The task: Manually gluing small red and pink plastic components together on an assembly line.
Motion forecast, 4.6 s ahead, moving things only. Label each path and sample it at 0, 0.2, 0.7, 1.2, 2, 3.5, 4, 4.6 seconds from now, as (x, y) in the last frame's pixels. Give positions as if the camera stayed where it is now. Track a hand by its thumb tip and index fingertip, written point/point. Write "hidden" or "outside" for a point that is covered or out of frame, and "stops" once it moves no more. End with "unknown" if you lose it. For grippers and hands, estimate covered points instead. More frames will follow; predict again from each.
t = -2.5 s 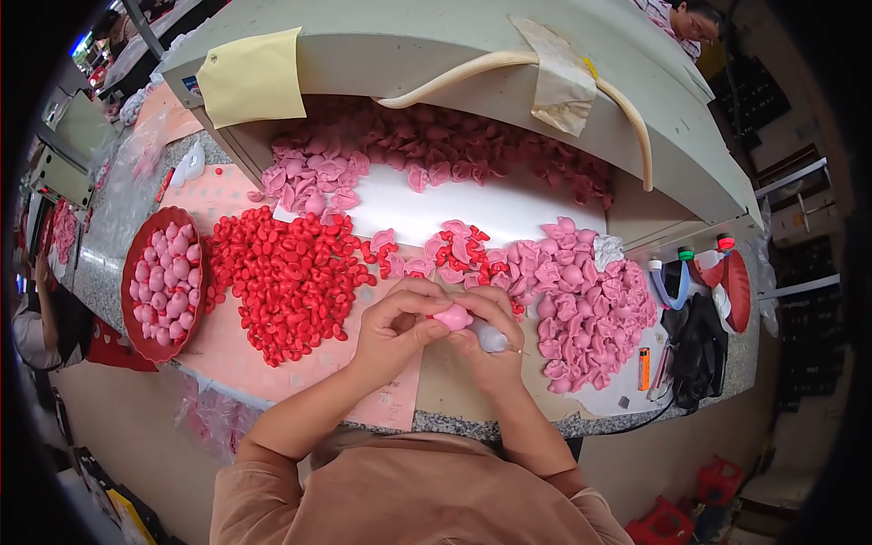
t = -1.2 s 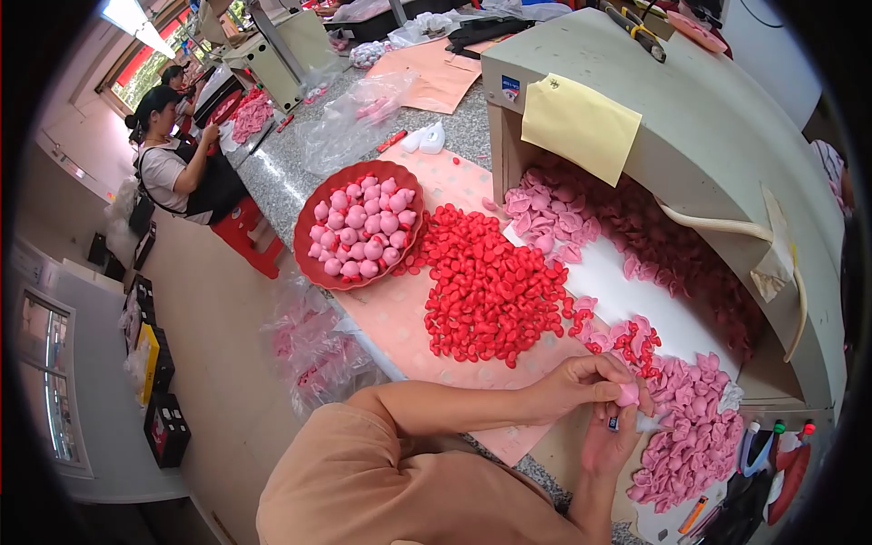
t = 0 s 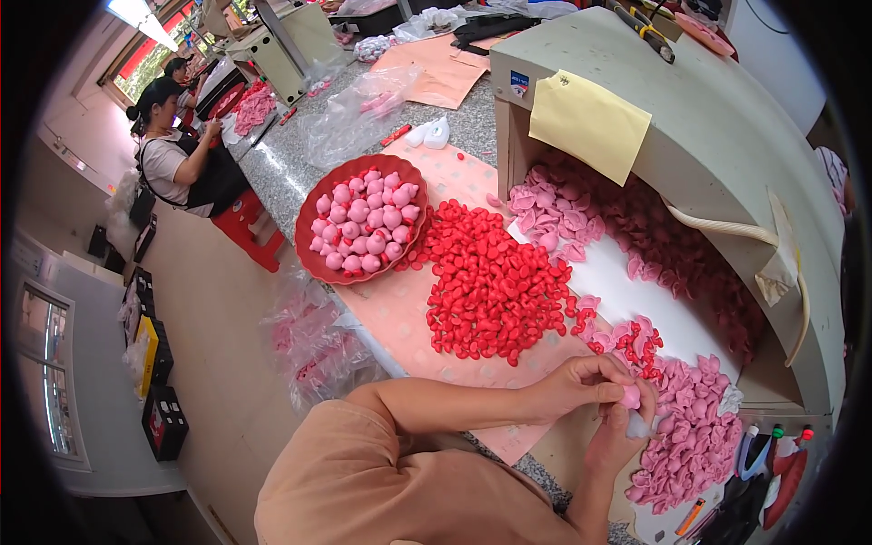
small glue bottle: (638, 425) (640, 429) (630, 425) (638, 421) (629, 426) (653, 425) (670, 441) (684, 450)
round pink toy with red feet: (631, 396) (633, 401) (617, 396) (620, 389) (614, 391) (600, 340) (363, 200) hidden
left hand: (615, 391)/(620, 386) (617, 396)/(623, 391) (604, 392)/(614, 380) (605, 395)/(622, 374) (598, 393)/(616, 371) (589, 344)/(594, 320) (376, 197)/(364, 188) (628, 356)/(642, 325)
right hand: (619, 408)/(633, 382) (623, 413)/(635, 389) (600, 404)/(626, 383) (610, 402)/(649, 384) (607, 407)/(633, 384) (640, 403)/(650, 384) (674, 439)/(677, 403) (686, 440)/(708, 416)

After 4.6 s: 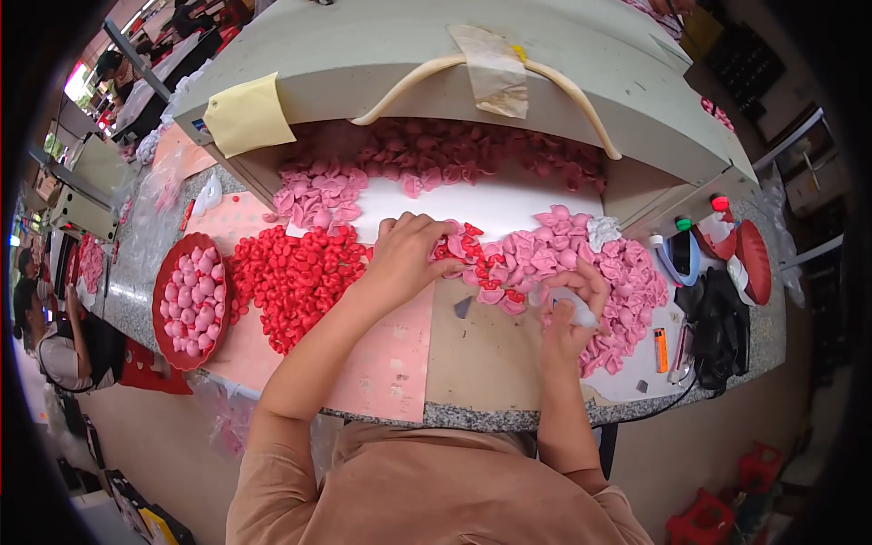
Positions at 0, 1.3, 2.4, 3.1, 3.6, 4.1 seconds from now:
small glue bottle: (574, 308) (492, 297) (520, 294) (511, 295) (512, 296) hidden
pink half shell with red feet: (444, 248) (418, 273) (447, 298) stops
left hand: (456, 264)/(450, 230) (402, 281)/(418, 248) (424, 285)/(452, 284) stops
right hand: (563, 299)/(580, 262) (467, 303)/(473, 286) (505, 297)/(524, 284) (496, 296)/(513, 287) (494, 298)/(513, 287) unknown

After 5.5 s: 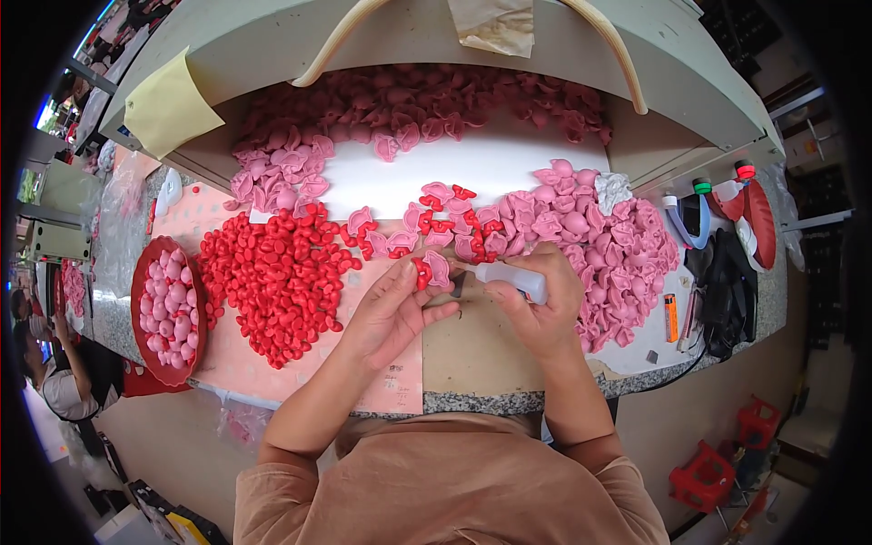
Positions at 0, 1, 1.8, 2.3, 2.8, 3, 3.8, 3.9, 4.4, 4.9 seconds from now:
small glue bottle: (512, 281) (508, 283) (508, 284) (507, 284) (498, 291) (496, 291) (502, 287) (498, 287) (594, 253) (557, 325)
pink half shell with red feet: (433, 270) (425, 260) (423, 259) (422, 259) (426, 260) (427, 260) (435, 264) (435, 263) (427, 258) (415, 256)
left hand: (406, 265)/(432, 250) (399, 263)/(422, 233) unknown
right hand: (484, 288)/(514, 263) (481, 288)/(507, 265) (480, 291)/(508, 267) (480, 294)/(508, 267) (469, 302)/(497, 273) (467, 304)/(496, 275) (478, 299)/(501, 270) (476, 298)/(499, 269) (589, 265)/(591, 251) (561, 324)/(565, 298)

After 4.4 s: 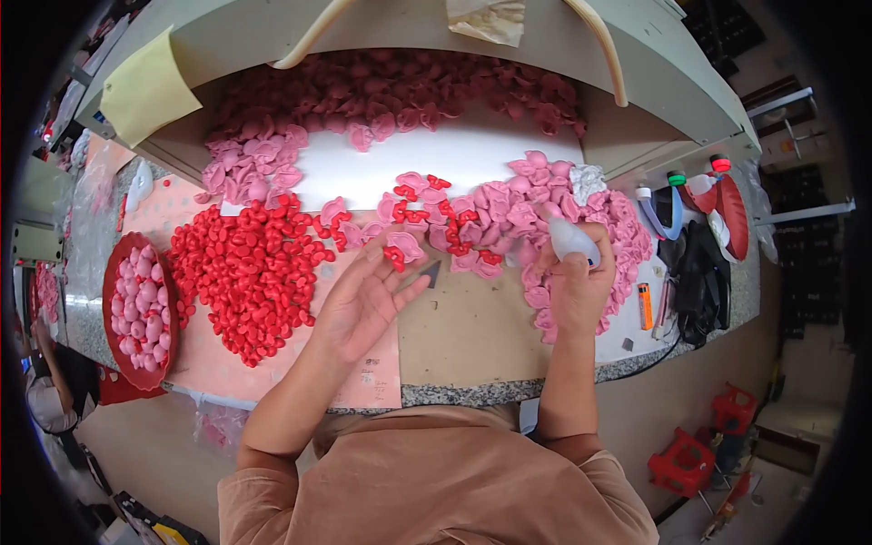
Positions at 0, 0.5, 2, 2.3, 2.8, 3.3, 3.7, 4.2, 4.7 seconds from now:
small glue bottle: (571, 241) (533, 314) (490, 298) (479, 295) (478, 280) (485, 283) (478, 296) (464, 308) (454, 298)
pink half shell with red feet: (402, 248) (390, 246) (420, 273) (420, 276) (426, 277) (439, 283) (426, 289) (417, 291) (396, 281)
plain pink half shell: hidden hidden (440, 280) (433, 280) (438, 277) (451, 283) (438, 292) (419, 290) (398, 288)
left hand: (373, 250)/(395, 229) (359, 249)/(380, 237) (394, 265)/(425, 247) (402, 267)/(429, 252) (411, 274)/(423, 253) (430, 309)/(425, 279) (435, 321)/(425, 276) (424, 305)/(428, 285) (378, 299)/(377, 282)
right hand: (566, 253)/(567, 240) (537, 313)/(541, 288) (446, 301)/(446, 264) (434, 298)/(434, 261) (445, 288)/(441, 251) (449, 296)/(441, 264) (439, 306)/(441, 267) (428, 306)/(429, 271) (400, 309)/(406, 272)

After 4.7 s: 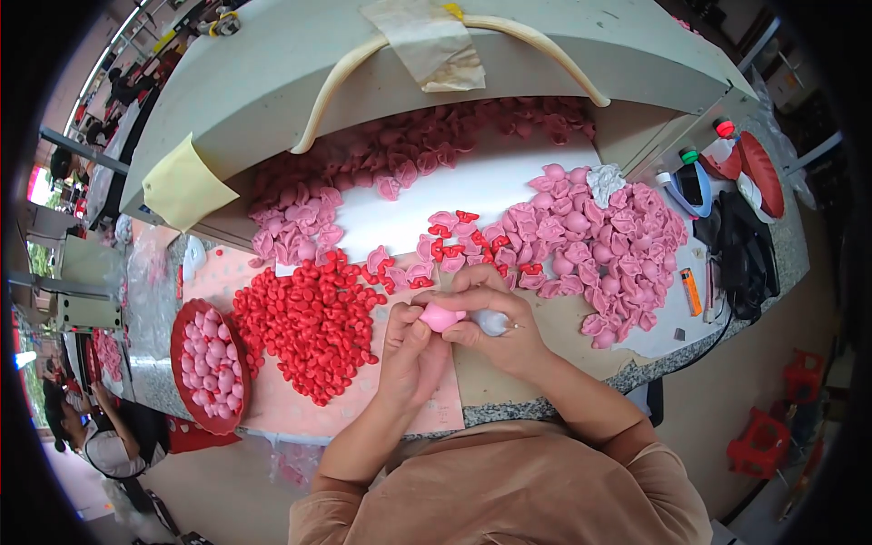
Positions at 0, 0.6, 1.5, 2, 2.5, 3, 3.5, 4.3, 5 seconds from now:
plain pink half shell: (440, 319) (434, 315) (434, 320) (433, 321) (447, 319) (452, 323) (450, 320) (458, 311) (459, 314)
left hand: (423, 331)/(420, 317) (411, 323)/(412, 303) (414, 328)/(412, 311) (414, 327)/(412, 313) (432, 335)/(429, 318) (439, 334)/(436, 323) (437, 331)/(436, 318) (457, 333)/(440, 302) (457, 335)/(439, 307)
right hand: (445, 337)/(445, 304) (447, 324)/(444, 310) (448, 329)/(447, 315) (449, 329)/(451, 318) (446, 341)/(445, 297) (448, 344)/(451, 300) (447, 341)/(450, 300) (464, 324)/(456, 291) (464, 328)/(457, 296)

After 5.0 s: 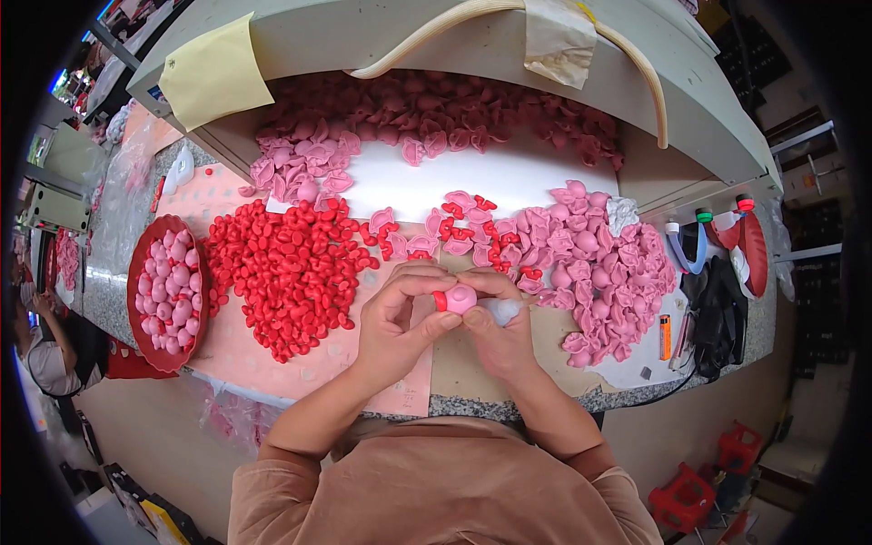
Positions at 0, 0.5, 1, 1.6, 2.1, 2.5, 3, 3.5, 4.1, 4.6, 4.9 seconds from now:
small glue bottle: (503, 311) (503, 311) (504, 312) (501, 321) (505, 325) (504, 317) (501, 313) (510, 295) (510, 296) (546, 301) (583, 293)
pink half shell with red feet: (454, 300) (454, 300) (454, 301) (449, 310) (451, 303) (447, 299) (446, 291) (437, 271) (417, 249) (166, 281) hidden
plain pink half shell: (463, 300) (464, 300) (464, 301) (459, 311) (454, 311) (449, 307) (447, 297) (432, 264) (408, 245) hidden hidden
right hand: (466, 315)/(463, 281) (465, 315)/(464, 282) (464, 316)/(464, 283) (461, 329)/(465, 291) (452, 325)/(467, 292) (451, 324)/(463, 298) (450, 315)/(463, 298) (490, 272)/(472, 260) (525, 261)/(488, 250) (584, 267)/(537, 247) (634, 280)/(586, 242)

